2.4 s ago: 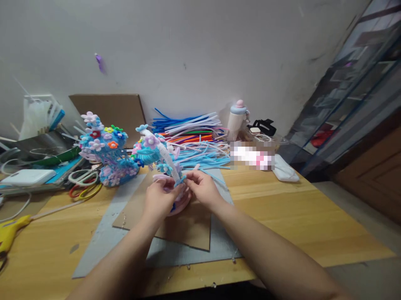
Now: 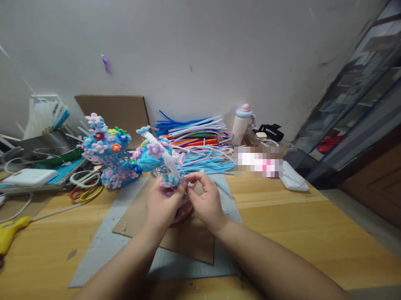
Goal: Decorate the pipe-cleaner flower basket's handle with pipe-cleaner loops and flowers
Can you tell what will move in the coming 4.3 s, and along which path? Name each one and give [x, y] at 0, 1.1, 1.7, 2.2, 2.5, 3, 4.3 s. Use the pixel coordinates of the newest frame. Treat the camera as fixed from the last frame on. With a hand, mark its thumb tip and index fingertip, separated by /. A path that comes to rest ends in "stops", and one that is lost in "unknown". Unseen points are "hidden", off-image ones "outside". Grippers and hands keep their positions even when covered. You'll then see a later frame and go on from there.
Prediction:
pipe-cleaner flower basket with white handle: [169, 175] [169, 177] [168, 176] [168, 176] [168, 177] [169, 175] [162, 171]
left hand: [185, 183]/[179, 185] [182, 182]/[174, 190] [180, 183]/[173, 190] [183, 185]/[176, 185] [172, 183]/[166, 174] [178, 179]/[171, 178] [180, 176]/[173, 170]
right hand: [187, 185]/[187, 180] [181, 185]/[184, 184] [180, 186]/[185, 189] [181, 187]/[186, 188] [184, 183]/[183, 177] [180, 185]/[178, 178] [189, 177]/[176, 162]

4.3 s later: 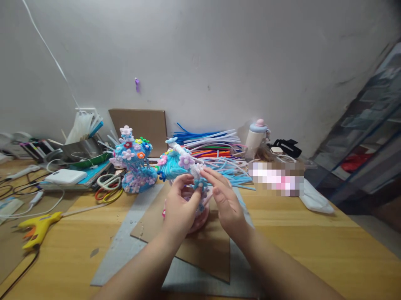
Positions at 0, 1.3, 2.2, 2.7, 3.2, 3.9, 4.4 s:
pipe-cleaner flower basket with white handle: [187, 179] [185, 185] [184, 188] [183, 188] [186, 189] [185, 189] [184, 196]
brown cardboard work sheet: [193, 238] [193, 238] [189, 237] [189, 238] [188, 235] [178, 238] [181, 245]
left hand: [202, 185]/[194, 179] [200, 193]/[192, 182] [157, 206]/[158, 203] [164, 218]/[163, 203] [169, 193]/[170, 189] [162, 199]/[165, 191] [160, 241]/[163, 222]
right hand: [213, 187]/[200, 172] [207, 145]/[204, 149] [215, 221]/[211, 208] [212, 231]/[209, 213] [207, 257]/[200, 232] [213, 219]/[211, 215] [213, 191]/[210, 191]

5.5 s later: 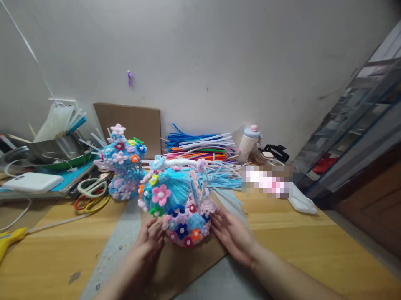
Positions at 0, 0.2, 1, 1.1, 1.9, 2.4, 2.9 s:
pipe-cleaner flower basket with white handle: [182, 204] [180, 203] [173, 200] [173, 200] [185, 204] stops
left hand: [159, 243]/[155, 220] [160, 245]/[156, 224] [142, 242]/[124, 226] [138, 238]/[117, 220] [197, 161]/[201, 163] [194, 161]/[201, 161] [193, 160]/[199, 158]
right hand: [219, 207]/[210, 204] [216, 204]/[207, 199] [213, 184]/[220, 179] [202, 179]/[210, 174] [210, 169]/[211, 171] [212, 170]/[214, 174] [231, 187]/[229, 179]

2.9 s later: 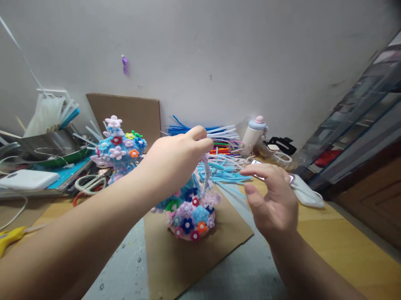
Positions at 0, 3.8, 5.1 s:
pipe-cleaner flower basket with white handle: [190, 200] [184, 192] [184, 192]
left hand: [199, 155]/[205, 152] [85, 258]/[80, 253] [230, 287]/[245, 276]
right hand: [244, 184]/[241, 176] [352, 220]/[319, 224] [238, 292]/[220, 259]

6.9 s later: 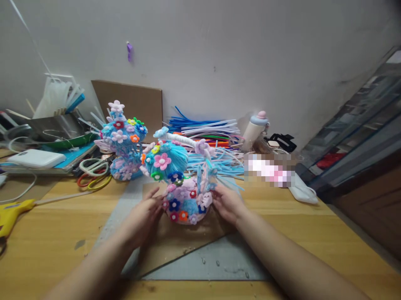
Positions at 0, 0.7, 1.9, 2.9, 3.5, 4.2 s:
pipe-cleaner flower basket with white handle: [182, 179] [194, 179] [191, 183] stops
yellow hot glue gun: [11, 215] [11, 215] [11, 215] [11, 215] outside [6, 218]
left hand: [165, 201]/[162, 187] [177, 169]/[180, 170] [187, 252]/[194, 244] [98, 213]/[100, 209] outside [7, 243]/outside
right hand: [209, 186]/[209, 186] [220, 226]/[219, 227] [194, 239]/[190, 246] [201, 221]/[198, 222] [202, 225]/[201, 223] [202, 225]/[201, 222]

